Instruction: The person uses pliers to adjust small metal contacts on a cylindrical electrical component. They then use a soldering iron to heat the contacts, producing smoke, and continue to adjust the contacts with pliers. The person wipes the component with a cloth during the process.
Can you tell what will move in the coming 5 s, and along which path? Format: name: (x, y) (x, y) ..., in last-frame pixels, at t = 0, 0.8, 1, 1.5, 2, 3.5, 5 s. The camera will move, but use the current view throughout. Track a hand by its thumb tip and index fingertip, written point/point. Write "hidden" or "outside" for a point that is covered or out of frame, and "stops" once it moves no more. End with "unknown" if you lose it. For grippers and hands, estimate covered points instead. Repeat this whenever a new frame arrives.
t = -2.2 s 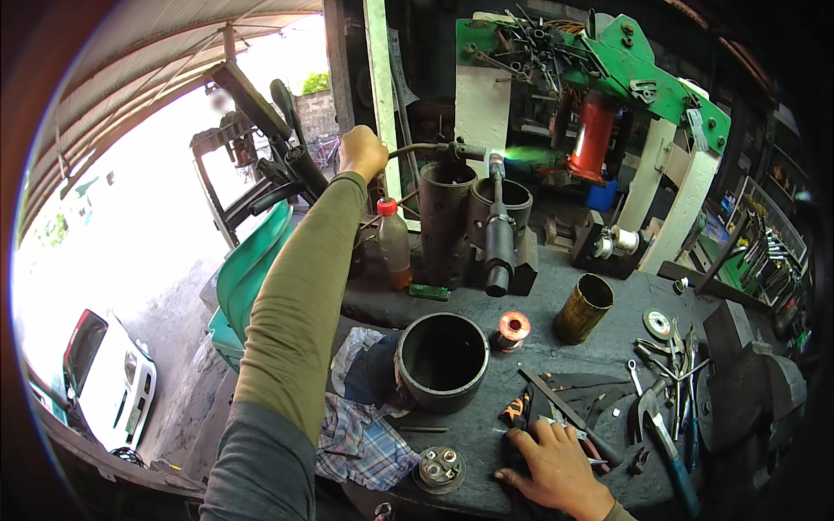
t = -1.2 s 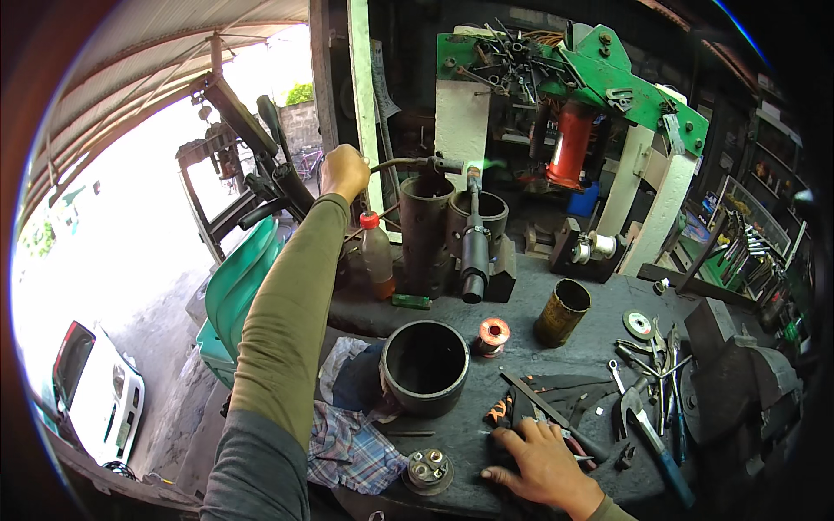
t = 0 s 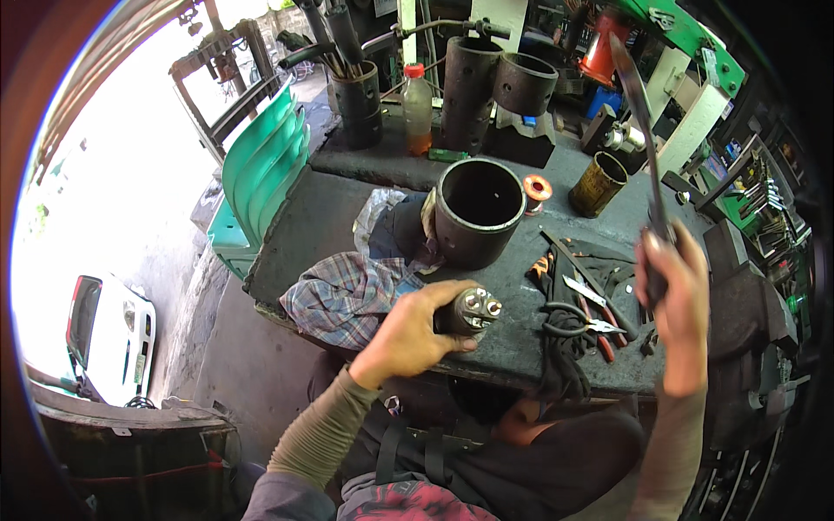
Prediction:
cylindrical starter solenoid with metal contacts: (469, 313) (474, 309) (461, 301) (456, 301) (459, 298) (455, 322) (476, 324)
large soldering iron with black handle: (650, 169) (616, 373) (693, 259) (634, 165) (688, 202) (583, 379) (581, 385)
left hand: (472, 347)/(478, 289) (473, 341)/(484, 281) (467, 332)/(468, 274) (467, 332)/(452, 278) (474, 328)/(461, 279) (459, 340)/(471, 299) (461, 338)/(477, 303)
right hand: (651, 229)/(645, 230) (628, 427)/(646, 408) (715, 316)/(735, 288) (666, 163)/(662, 161) (717, 260)/(726, 253) (614, 416)/(634, 390) (615, 420)/(641, 389)

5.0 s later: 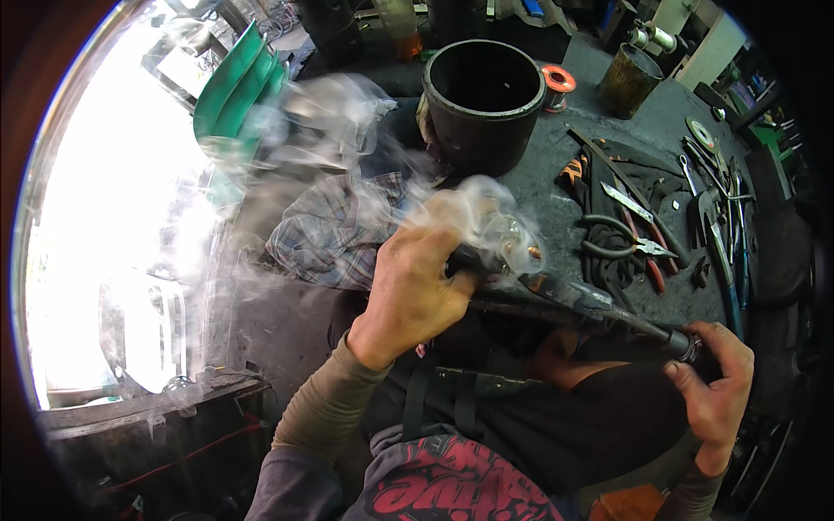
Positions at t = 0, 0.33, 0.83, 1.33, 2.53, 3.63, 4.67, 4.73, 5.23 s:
cylindrical starter solenoid with metal contacts: (493, 247) (492, 246) (495, 243) (489, 235) (442, 207) (456, 201) (458, 202) (458, 203) (466, 202)
large soldering iron with black handle: (619, 317) (617, 314) (618, 318) (607, 311) (595, 267) (597, 270) (598, 256) (596, 257) (595, 270)
left hand: (475, 266)/(490, 220) (465, 266)/(487, 209) (464, 270)/(493, 208) (471, 253)/(481, 200) (446, 238)/(452, 175) (447, 222)/(457, 167) (430, 223)/(453, 166) (428, 224)/(452, 165) (425, 221)/(460, 157)
right hand: (663, 369)/(693, 333) (662, 368)/(693, 333) (662, 373)/(693, 338) (659, 372)/(683, 334) (647, 320)/(665, 278) (642, 322)/(662, 287) (633, 320)/(654, 289) (634, 321)/(657, 288) (631, 332)/(656, 299)

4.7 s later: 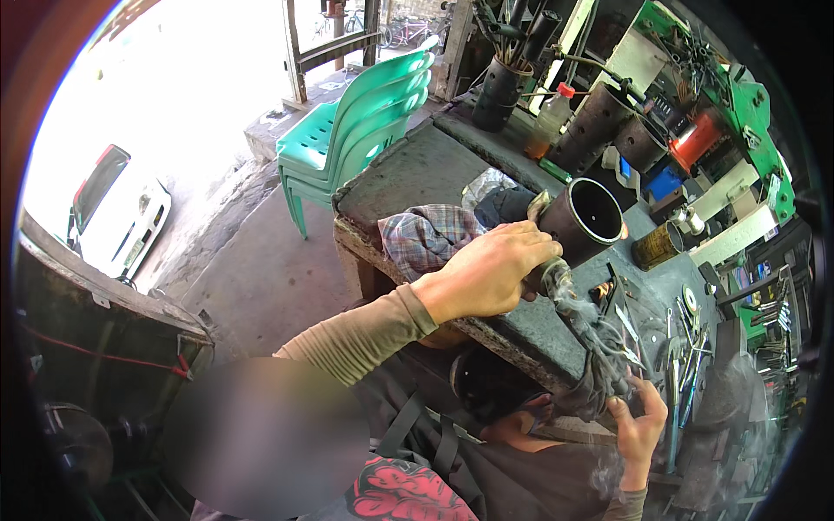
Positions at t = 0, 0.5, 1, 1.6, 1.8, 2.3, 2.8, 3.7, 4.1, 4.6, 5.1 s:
cylindrical starter solenoid with metal contacts: (547, 274) (554, 275) (555, 275) (553, 276) (553, 276) (554, 276) (550, 274) (552, 275) (546, 270) (497, 228) (562, 248)
large soldering iron with black handle: (597, 349) (593, 357) (593, 360) (586, 361) (588, 359) (588, 361) (587, 361) (588, 359) (583, 356) (573, 330) (590, 338)
left hand: (519, 277)/(557, 250) (521, 274)/(565, 248) (522, 275)/(565, 248) (519, 276)/(564, 249) (520, 277)/(564, 249) (521, 274)/(567, 248) (519, 276)/(563, 249) (524, 280)/(563, 248) (513, 272)/(556, 243) (476, 238)/(514, 200) (539, 267)/(579, 224)
right hand: (609, 399)/(630, 382) (607, 405)/(627, 389) (606, 404)/(625, 390) (602, 406)/(623, 392) (603, 403)/(624, 390) (601, 405)/(621, 390) (600, 407)/(619, 391) (601, 404)/(620, 387) (598, 406)/(617, 386) (582, 381)/(601, 356) (606, 397)/(625, 376)

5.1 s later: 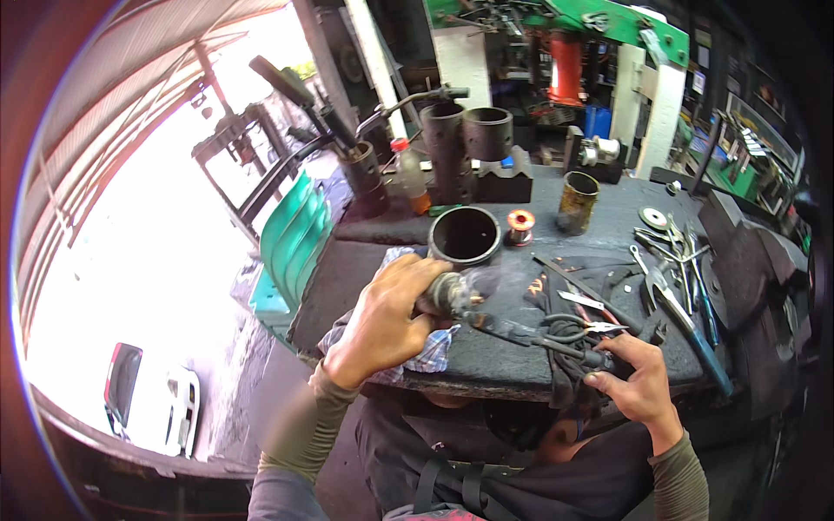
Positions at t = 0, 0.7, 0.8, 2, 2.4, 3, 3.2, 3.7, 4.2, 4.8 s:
cylindrical starter solenoid with metal contacts: (446, 294) (453, 290) (452, 291) (463, 221) (462, 220) (458, 219) (453, 223) (439, 224) stops
large soldering iron with black handle: (541, 341) (548, 338) (547, 338) (553, 255) (554, 255) (551, 254) (549, 257) (529, 271) stops
left hand: (439, 320)/(445, 267) (433, 308)/(454, 262) (432, 307)/(453, 260) (446, 253)/(453, 206) (447, 249)/(453, 206) (445, 246)/(448, 218) (441, 248)/(447, 216) (418, 246)/(438, 198) stops
right hand: (588, 383)/(600, 352) (592, 378)/(602, 346) (592, 377)/(601, 346) (598, 300)/(601, 279) (597, 300)/(601, 278) (595, 298)/(597, 280) (597, 302)/(597, 286) (570, 316)/(581, 294) stops

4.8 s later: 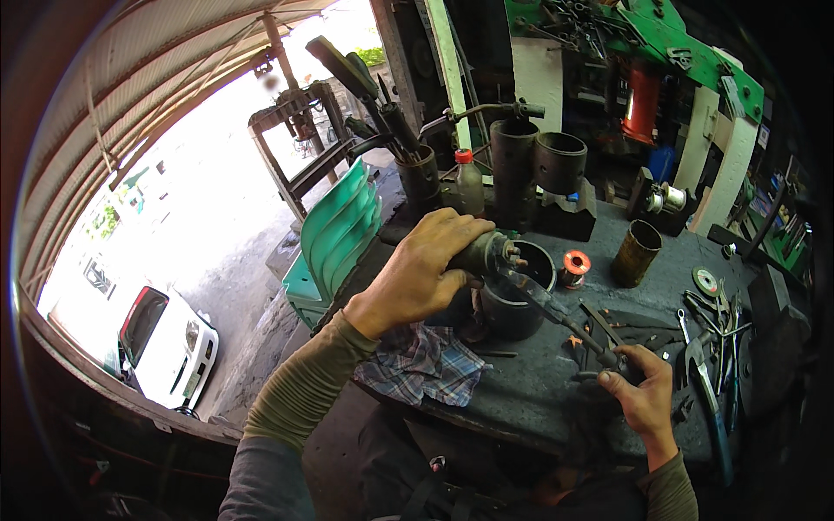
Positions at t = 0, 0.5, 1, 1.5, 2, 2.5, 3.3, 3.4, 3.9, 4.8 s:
cylindrical starter solenoid with metal contacts: (485, 254) (462, 252) (510, 242) (503, 242) (511, 245) (466, 246) (457, 370) (458, 372) (470, 358) (471, 380)
large soldering iron with black handle: (567, 322) (552, 314) (592, 309) (589, 310) (654, 309) (658, 295) (659, 292) (659, 296) (646, 247) (561, 177)
left hand: (456, 277)/(488, 224) (453, 273)/(480, 222) (495, 271)/(511, 215) (481, 267)/(505, 214) (483, 274)/(512, 231) (453, 282)/(463, 223) (466, 407)/(448, 335) (468, 410)/(451, 336) (478, 379)/(464, 335) (471, 409)/(474, 359)
right hand: (596, 378)/(611, 357) (596, 368)/(609, 343) (622, 360)/(625, 344) (612, 368)/(621, 348) (664, 363)/(675, 345) (668, 363)/(675, 348) (666, 354)/(668, 351) (665, 355)/(668, 352) (656, 312)/(652, 304) (601, 403)/(607, 359)

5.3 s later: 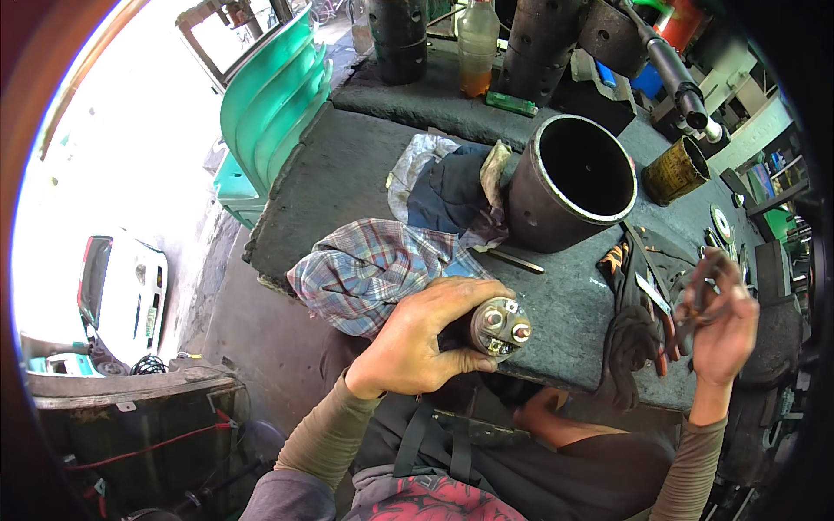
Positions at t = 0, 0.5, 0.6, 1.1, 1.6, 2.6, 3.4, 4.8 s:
black-handled needle-nose pliers: (708, 289) (572, 270) (567, 261) (518, 257) (540, 253) (560, 257) (583, 250) (622, 260)
left hand: (488, 373)/(505, 292) (499, 375)/(511, 291) (500, 375)/(512, 290) (498, 373)/(511, 291) (490, 375)/(506, 297) (482, 370)/(494, 320) (485, 367)/(500, 309) (488, 365)/(500, 327)
right hand: (731, 290)/(709, 252) (773, 213)/(674, 189) (769, 200)/(666, 193) (727, 179)/(610, 229) (732, 189)/(615, 223) (711, 294)/(583, 248) (693, 230)/(588, 231) (697, 195)/(599, 225)

